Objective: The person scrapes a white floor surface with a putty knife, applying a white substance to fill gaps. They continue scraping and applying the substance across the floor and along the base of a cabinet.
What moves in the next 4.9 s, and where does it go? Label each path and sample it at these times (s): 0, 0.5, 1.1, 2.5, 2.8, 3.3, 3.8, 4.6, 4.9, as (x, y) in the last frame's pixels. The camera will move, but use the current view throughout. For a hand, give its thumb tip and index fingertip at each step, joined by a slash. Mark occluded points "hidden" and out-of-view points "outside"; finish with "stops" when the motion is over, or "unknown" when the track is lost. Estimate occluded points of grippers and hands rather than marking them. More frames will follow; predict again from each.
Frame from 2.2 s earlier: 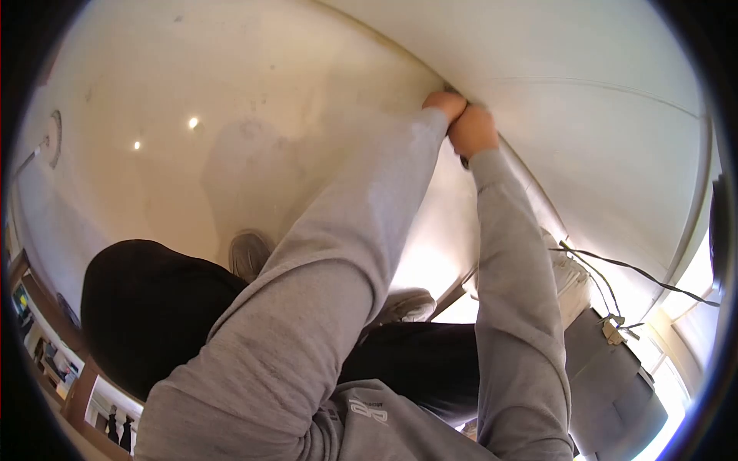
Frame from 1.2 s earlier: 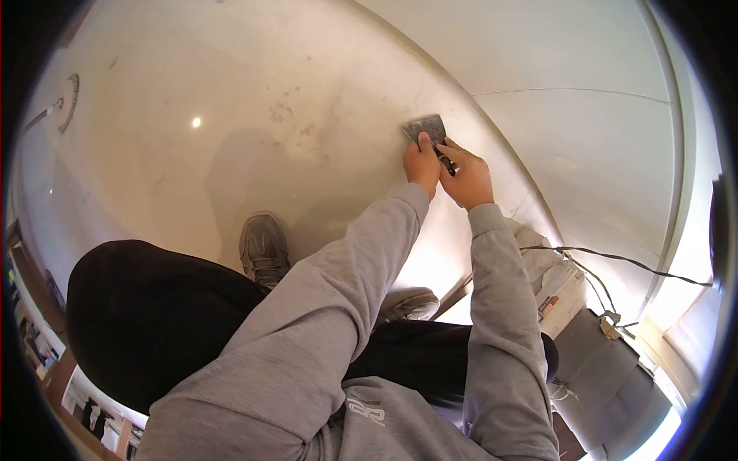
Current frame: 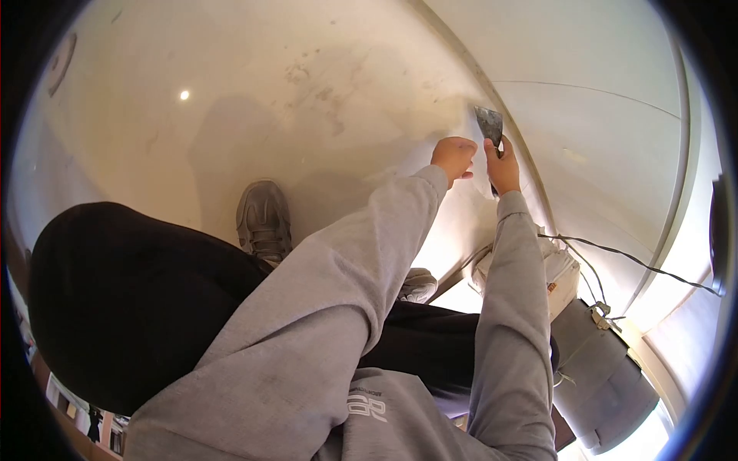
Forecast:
putty knife with black and yellow handle: (492, 138) (487, 117) (483, 124) (481, 83) (489, 92) (483, 87) (443, 114) (471, 85) (451, 81)
left hand: (476, 148)/(477, 148) (466, 147)/(468, 148) (461, 148)/(464, 152) (469, 187)/(465, 195) (474, 186)/(466, 193) (475, 193)/(470, 194) (463, 185)/(458, 189) (469, 199)/(464, 197) (459, 191)/(455, 187)
right hand: (489, 141)/(498, 138) (484, 121)/(495, 115) (486, 147)/(497, 117) (475, 101)/(479, 99) (476, 109)/(477, 109) (472, 105)/(480, 101) (462, 121)/(456, 109) (468, 101)/(470, 96) (443, 99)/(448, 100)

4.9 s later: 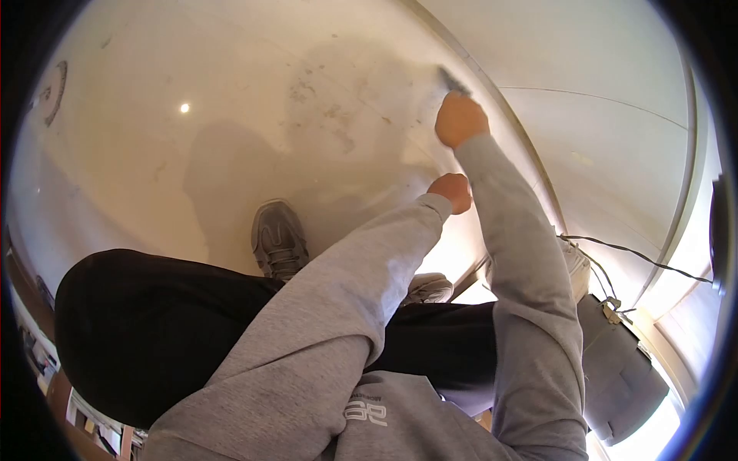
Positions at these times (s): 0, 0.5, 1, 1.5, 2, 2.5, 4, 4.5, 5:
putty knife with black and yellow handle: (457, 89) (480, 94) (509, 128) (490, 150) (487, 148) (476, 122) (460, 120) stops
left hand: (469, 197)/(465, 193) (468, 205)/(462, 202) (490, 216)/(487, 211) (485, 231)/(480, 226) (489, 149)/(492, 163) (469, 110)/(475, 116) (458, 116)/(450, 120) (461, 112)/(454, 122) (459, 117)/(444, 122)
right hand: (450, 108)/(454, 109) (468, 111)/(469, 111) (509, 147)/(511, 144) (500, 168)/(496, 159) (498, 162)/(499, 142) (488, 129)/(484, 117) (477, 128)/(475, 110) (474, 125)/(476, 104) (472, 130)/(475, 110)

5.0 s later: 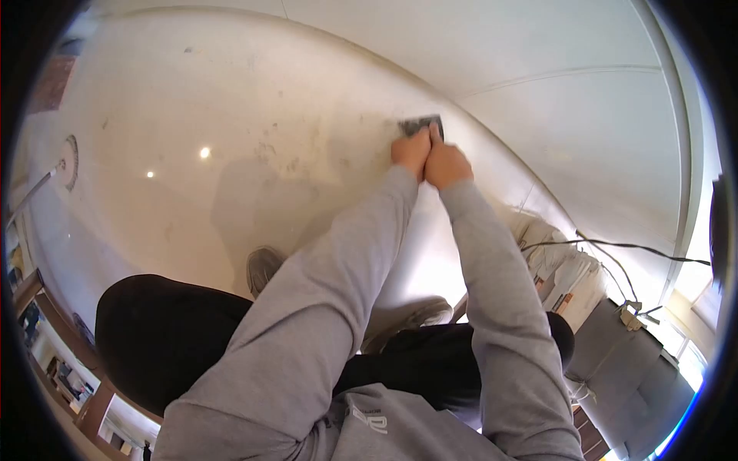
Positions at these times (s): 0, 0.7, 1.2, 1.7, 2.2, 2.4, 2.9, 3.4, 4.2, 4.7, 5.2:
putty knife with black and yellow handle: (424, 133) (453, 127) (391, 123) (423, 180) (419, 177) (380, 192) (387, 215) (363, 212) (334, 193) (339, 199) (349, 214)
left hand: (426, 134)/(414, 142) (451, 131)/(461, 134) (381, 125)/(403, 125) (414, 177)/(427, 184) (409, 175)/(426, 185) (378, 192)/(401, 198) (380, 211)/(389, 222) (356, 211)/(362, 217) (334, 195)/(343, 203) (330, 193)/(340, 201) (339, 199)/(344, 207)
right hand: (432, 148)/(434, 125) (458, 134)/(460, 116) (398, 135)/(397, 114) (431, 194)/(423, 174) (427, 193)/(418, 170) (393, 207)/(378, 186) (389, 235)/(381, 204) (365, 229)/(357, 208) (340, 214)/(331, 189) (339, 218)/(332, 191) (346, 226)/(339, 201)

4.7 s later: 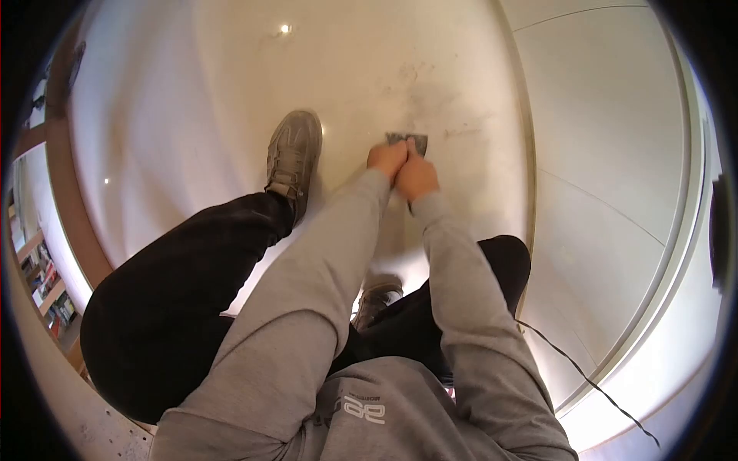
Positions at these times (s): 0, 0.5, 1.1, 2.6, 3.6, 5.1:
putty knife with black and yellow handle: (407, 150) (402, 165) (402, 146) (414, 120) (421, 125) (409, 101)
left hand: (402, 141)/(398, 152) (404, 149)/(398, 158) (397, 129)/(396, 140) (412, 122)/(408, 127) (415, 109)/(413, 123) (403, 94)/(403, 102)
right hand: (404, 160)/(412, 140) (400, 170)/(407, 150) (398, 150)/(408, 129) (408, 132)/(417, 110) (416, 131)/(424, 104) (408, 112)/(410, 86)

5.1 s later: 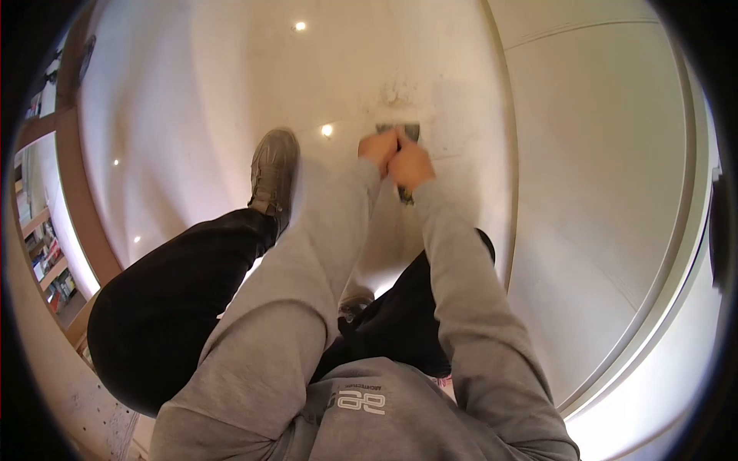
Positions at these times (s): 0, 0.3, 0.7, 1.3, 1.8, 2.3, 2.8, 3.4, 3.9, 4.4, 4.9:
putty knife with black and yellow handle: (400, 143) (401, 145) (398, 151) (342, 202) (324, 149) (296, 219) (294, 206) (319, 168) (339, 158) (341, 154) (362, 144)
left hand: (396, 134)/(396, 141) (394, 133)/(393, 141) (397, 138)/(392, 147) (333, 186)/(341, 197) (320, 129)/(326, 145) (299, 204)/(299, 219) (300, 189)/(299, 206) (328, 150)/(323, 168) (346, 137)/(341, 154) (347, 135)/(348, 152) (368, 127)/(363, 146)
right hand: (394, 159)/(401, 130) (397, 157)/(402, 127) (396, 160)/(402, 130) (336, 220)/(343, 189) (341, 176)/(357, 153) (379, 178)/(385, 168) (382, 163)/(386, 156) (386, 160)/(390, 152) (389, 160)/(394, 151) (395, 157)/(399, 150) (395, 152)/(399, 146)

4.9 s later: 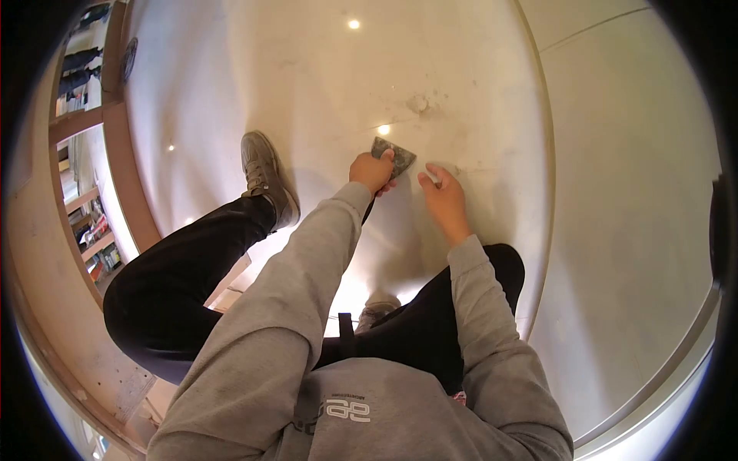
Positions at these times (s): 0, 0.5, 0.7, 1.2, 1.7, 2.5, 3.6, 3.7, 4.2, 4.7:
putty knife with black and yellow handle: (387, 165) (391, 135) (390, 142) (387, 145) (391, 139) (372, 130) (362, 104) stops
left hand: (394, 147)/(390, 166) (396, 124)/(393, 144) (394, 128)/(391, 147) (394, 128)/(391, 148) (394, 124)/(393, 142) (380, 119)/(367, 136) (384, 115)/(357, 101) (379, 113)/(351, 100) (380, 111)/(353, 97) (386, 111)/(358, 97)
right hand: (419, 176)/(427, 167) (415, 178)/(424, 168) (422, 174)/(432, 166) (420, 179)/(431, 169) (417, 177)/(428, 166) (426, 177)/(437, 166) (429, 173)/(441, 162) stops

